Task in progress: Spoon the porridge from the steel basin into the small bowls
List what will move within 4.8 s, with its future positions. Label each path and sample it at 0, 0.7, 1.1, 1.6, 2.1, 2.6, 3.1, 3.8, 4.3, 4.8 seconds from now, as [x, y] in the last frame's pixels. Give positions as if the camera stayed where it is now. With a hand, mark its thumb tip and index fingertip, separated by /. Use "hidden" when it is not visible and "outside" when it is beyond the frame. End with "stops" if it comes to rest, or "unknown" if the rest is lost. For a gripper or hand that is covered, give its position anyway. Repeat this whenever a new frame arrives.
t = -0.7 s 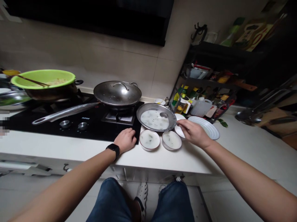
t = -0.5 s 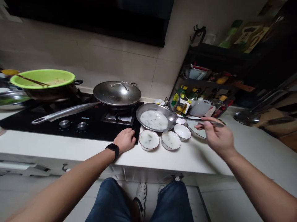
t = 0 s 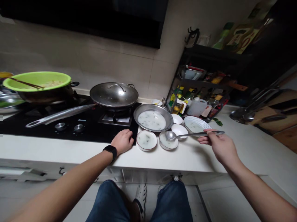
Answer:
long-handled steel ladle: [191, 134] [193, 126] [167, 118] [168, 119] [169, 119] [188, 139] [190, 140] [169, 122] [191, 140] [188, 141]
right hand: [204, 128]/[204, 131] [205, 120]/[203, 122] [171, 115]/[167, 115] unknown

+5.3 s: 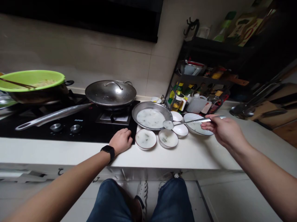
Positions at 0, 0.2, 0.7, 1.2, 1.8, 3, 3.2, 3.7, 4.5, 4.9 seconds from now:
long-handled steel ladle: [191, 121] [182, 116] [175, 119] [186, 139] [193, 131] [190, 139] [186, 139] [190, 137] [174, 114] [180, 121]
right hand: [207, 116]/[206, 116] [196, 110]/[195, 111] [183, 128]/[180, 125] [198, 139]/[195, 137] [209, 127]/[208, 127] [201, 144]/[198, 139] [198, 143]/[195, 139] [204, 133]/[204, 133] [184, 107]/[184, 108] [190, 129]/[185, 125]

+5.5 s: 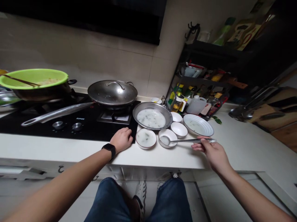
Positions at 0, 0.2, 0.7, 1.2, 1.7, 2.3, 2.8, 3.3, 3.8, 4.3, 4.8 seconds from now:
long-handled steel ladle: [186, 141] [187, 139] [180, 118] [174, 120] [185, 141] [191, 134] [176, 116] [193, 131] [186, 142] [187, 124] [169, 121]
right hand: [199, 136]/[197, 138] [201, 135]/[201, 136] [196, 113]/[194, 113] [183, 128]/[179, 125] [194, 149]/[191, 145] [205, 129]/[204, 131] [185, 113]/[185, 114] [206, 136]/[201, 131] [199, 140]/[196, 140] [202, 120]/[200, 120] [177, 128]/[170, 125]

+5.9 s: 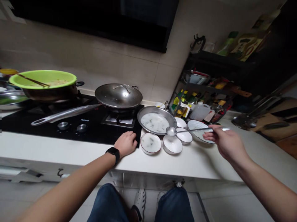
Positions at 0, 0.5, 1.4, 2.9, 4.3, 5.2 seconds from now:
long-handled steel ladle: [195, 129] [179, 127] [196, 141] [172, 135] [173, 142] [181, 120]
right hand: [209, 125]/[209, 126] [187, 137]/[181, 134] [211, 136]/[210, 137] [188, 130]/[187, 130] [185, 141]/[182, 141] [193, 116]/[192, 116]

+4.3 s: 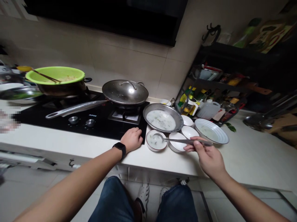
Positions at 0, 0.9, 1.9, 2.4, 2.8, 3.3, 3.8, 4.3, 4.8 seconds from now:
long-handled steel ladle: [180, 141] [188, 118] [176, 139] [179, 135] [184, 128] [180, 115] [186, 127] [179, 140] [183, 131]
right hand: [193, 139]/[189, 139] [201, 114]/[200, 114] [189, 135]/[186, 136] [195, 130]/[194, 130] [202, 124]/[199, 123] [189, 110]/[188, 111] [192, 133]/[191, 127] [190, 133]/[189, 135] [199, 126]/[198, 125]

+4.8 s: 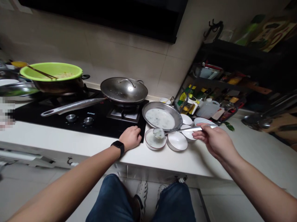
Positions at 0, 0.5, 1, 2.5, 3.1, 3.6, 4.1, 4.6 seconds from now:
long-handled steel ladle: [182, 130] [181, 114] [186, 122] [181, 113] [175, 138] [175, 137] [184, 118] [177, 114]
right hand: [199, 125]/[197, 124] [194, 108]/[193, 110] [199, 128]/[193, 123] [190, 110]/[189, 110] [189, 142]/[184, 138] [190, 129]/[189, 132] [203, 113]/[201, 114] [184, 117]/[181, 115]

